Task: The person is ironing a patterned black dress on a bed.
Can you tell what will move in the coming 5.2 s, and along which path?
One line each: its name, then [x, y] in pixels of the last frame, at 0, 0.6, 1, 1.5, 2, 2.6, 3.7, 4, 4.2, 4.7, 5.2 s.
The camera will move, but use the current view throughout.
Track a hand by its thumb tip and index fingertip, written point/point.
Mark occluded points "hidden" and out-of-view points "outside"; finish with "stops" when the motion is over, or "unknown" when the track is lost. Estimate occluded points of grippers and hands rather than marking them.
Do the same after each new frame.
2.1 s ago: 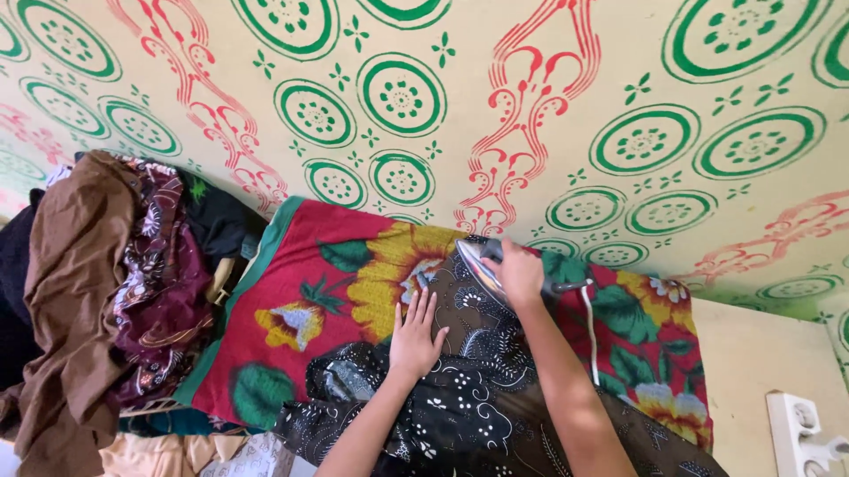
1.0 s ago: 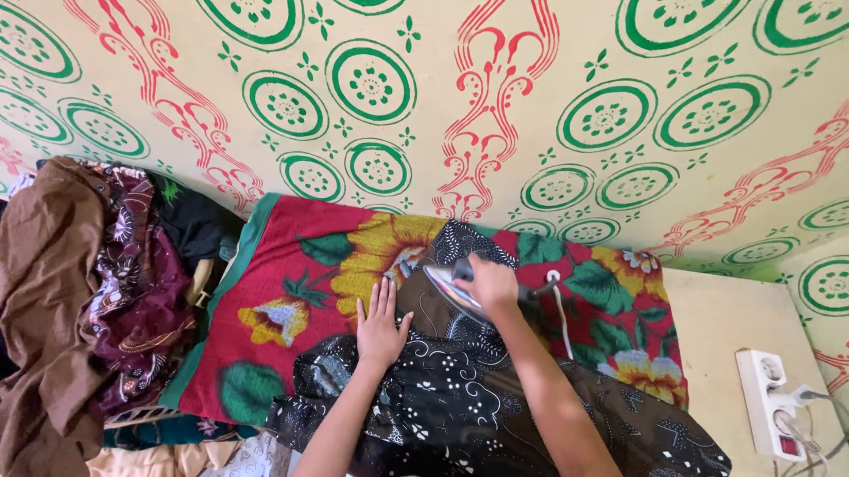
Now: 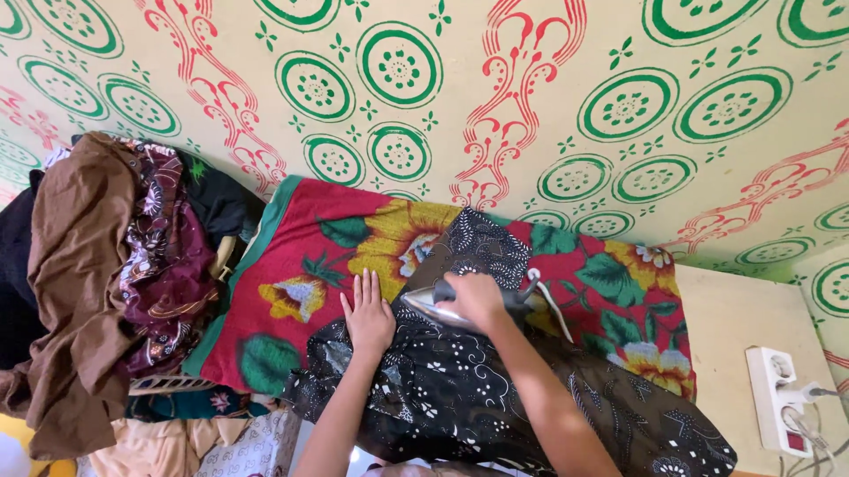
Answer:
gray electric iron: [454, 305] [466, 261] [480, 252] [476, 273] [476, 262] [479, 248] [454, 250] [441, 277] [441, 304] [479, 253] [490, 246]
right hand: [436, 307]/[449, 284] [445, 254]/[468, 236] [465, 233]/[489, 221] [457, 262]/[477, 249] [456, 254]/[479, 242] [459, 238]/[479, 223] [436, 236]/[456, 224] [429, 275]/[444, 254] [427, 307]/[440, 282] [463, 241]/[484, 229] [473, 231]/[496, 222]

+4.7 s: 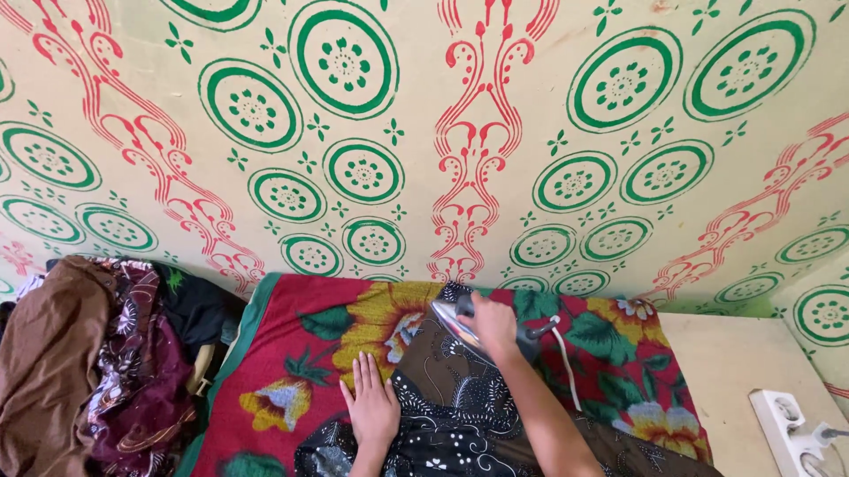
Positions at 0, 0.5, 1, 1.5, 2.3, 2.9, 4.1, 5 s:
gray electric iron: [475, 329] [485, 320] [474, 327] [451, 370] [468, 371] [487, 362] [484, 327] [473, 335]
right hand: [457, 318]/[476, 303] [466, 306]/[487, 294] [457, 319]/[472, 301] [431, 366]/[447, 343] [451, 364]/[467, 341] [470, 356]/[485, 337] [463, 314]/[485, 301] [455, 329]/[470, 309]

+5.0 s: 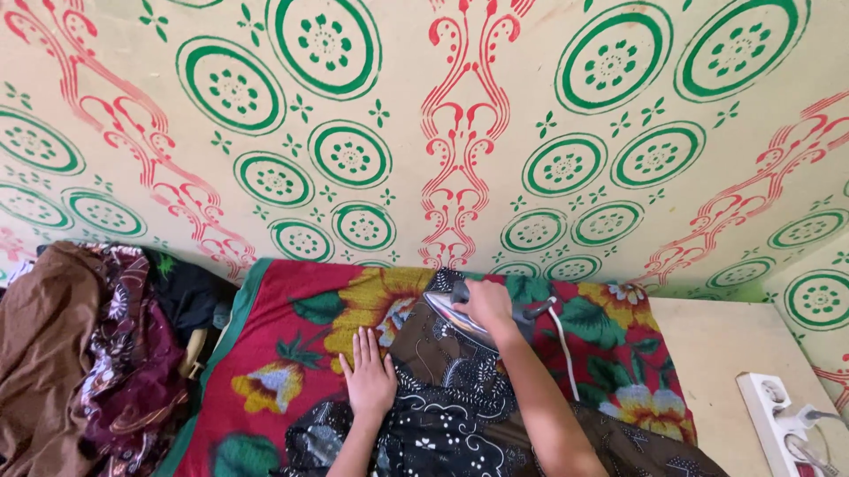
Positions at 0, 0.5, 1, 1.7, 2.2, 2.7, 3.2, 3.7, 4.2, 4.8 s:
gray electric iron: [471, 313] [454, 359] [437, 405] [424, 413] [478, 353] [496, 341] [489, 334] [481, 315] [479, 308] [480, 315]
left hand: [387, 355]/[366, 329] [375, 369]/[361, 342] [336, 410]/[317, 382] [332, 415]/[312, 388] [389, 389]/[362, 361] [408, 372]/[382, 343] [407, 364]/[385, 337] [405, 360]/[386, 331] [404, 354]/[387, 324] [404, 350]/[390, 321]
right hand: [453, 307]/[468, 288] [437, 359]/[449, 336] [418, 419]/[424, 388] [400, 424]/[411, 394] [455, 344]/[475, 324] [475, 329]/[496, 312] [467, 322]/[488, 306] [461, 302]/[483, 289] [460, 296]/[484, 284] [460, 304]/[479, 291]

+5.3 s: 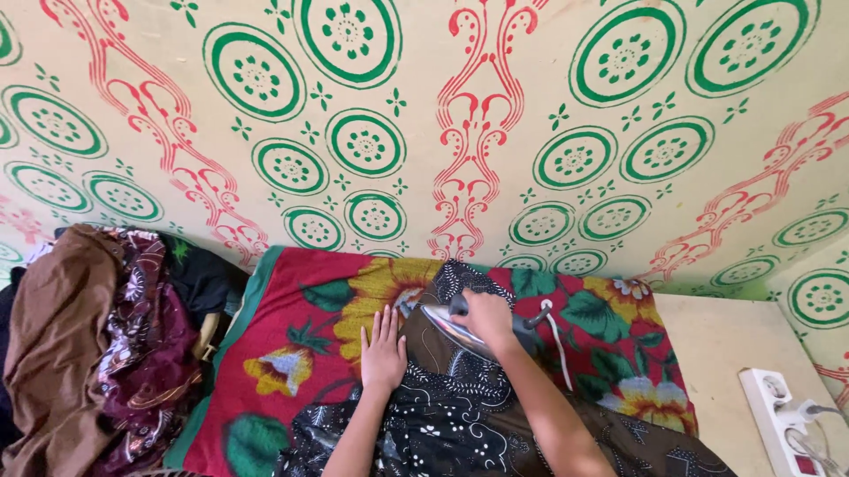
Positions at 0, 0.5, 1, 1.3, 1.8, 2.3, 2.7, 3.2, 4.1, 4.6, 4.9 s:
gray electric iron: [470, 327] [466, 303] [475, 331] [476, 318] [472, 290] [474, 276] [472, 271] [483, 282] [522, 324] [554, 317] [589, 320]
left hand: [403, 337]/[392, 309] [403, 337]/[391, 309] [403, 337]/[390, 309] [404, 336]/[391, 307] [403, 334]/[391, 306] [402, 333]/[391, 304] [402, 330]/[391, 302] [403, 328]/[394, 299] [431, 335]/[419, 307] [434, 329]/[421, 303] [427, 332]/[413, 305]
right hand: [450, 320]/[468, 302] [447, 294]/[467, 282] [457, 324]/[474, 307] [458, 313]/[478, 298] [456, 292]/[478, 278] [456, 280]/[479, 268] [457, 277]/[479, 266] [461, 283]/[479, 270] [485, 314]/[508, 296] [510, 311]/[532, 287] [546, 304]/[571, 283]

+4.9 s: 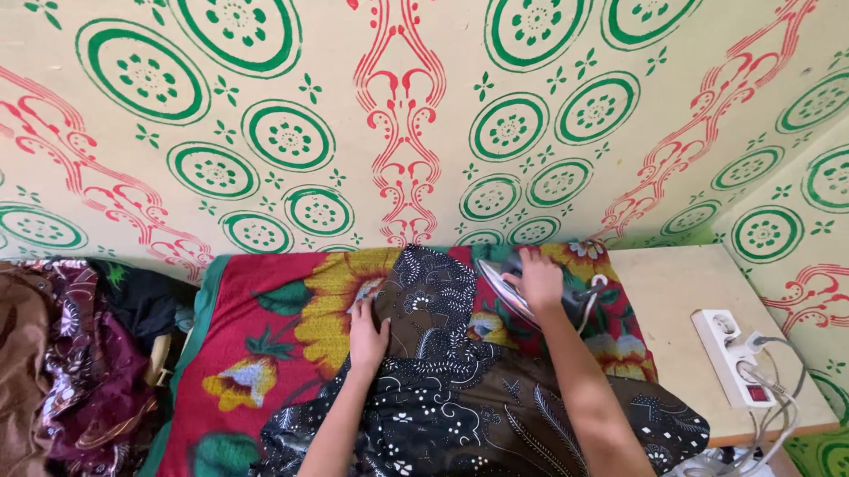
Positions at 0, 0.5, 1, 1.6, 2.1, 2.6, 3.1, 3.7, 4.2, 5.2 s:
gray electric iron: [527, 289] [559, 316] [559, 316] [559, 316] [559, 316] [559, 316] [559, 316] [559, 316] [550, 316] [634, 328]
black patterned dress: [448, 397] [436, 396] [408, 366] [418, 358] [418, 371] [393, 313] [399, 316] [392, 340] [388, 343] [393, 360]
left hand: [388, 319]/[370, 294] [312, 275]/[306, 272] [222, 242]/[213, 241] [288, 274]/[263, 242] [278, 356]/[263, 336] [211, 260]/[192, 247] [272, 379]/[259, 376] [216, 412]/[229, 413] [241, 460]/[221, 444] [399, 348]/[384, 312]
right hand: [503, 276]/[525, 252] [474, 344]/[480, 341] [507, 267]/[521, 259] [516, 265]/[526, 236] [515, 325]/[535, 317] [544, 260]/[561, 249] [541, 346]/[569, 339] [572, 369]/[573, 359] [546, 285]/[560, 259] [520, 326]/[543, 326]

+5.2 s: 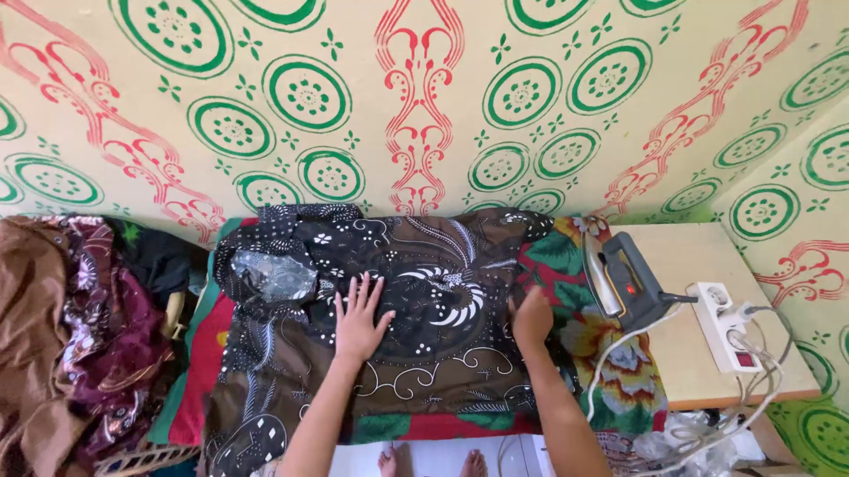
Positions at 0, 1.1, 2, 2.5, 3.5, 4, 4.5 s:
gray electric iron: [626, 280] [626, 280] [626, 280] [626, 280] [647, 292] [514, 338] [574, 307]
left hand: [393, 310]/[378, 276] [351, 379]/[335, 334] [414, 393]/[443, 363] [409, 404]/[453, 384] [475, 336]/[473, 300] [449, 294]/[444, 265] [459, 316]/[456, 283]
right hand: [510, 293]/[531, 293] [528, 355]/[538, 322] [458, 411]/[448, 364] [542, 402]/[520, 365] [644, 291]/[658, 270] [488, 321]/[514, 313] [555, 280]/[578, 286]

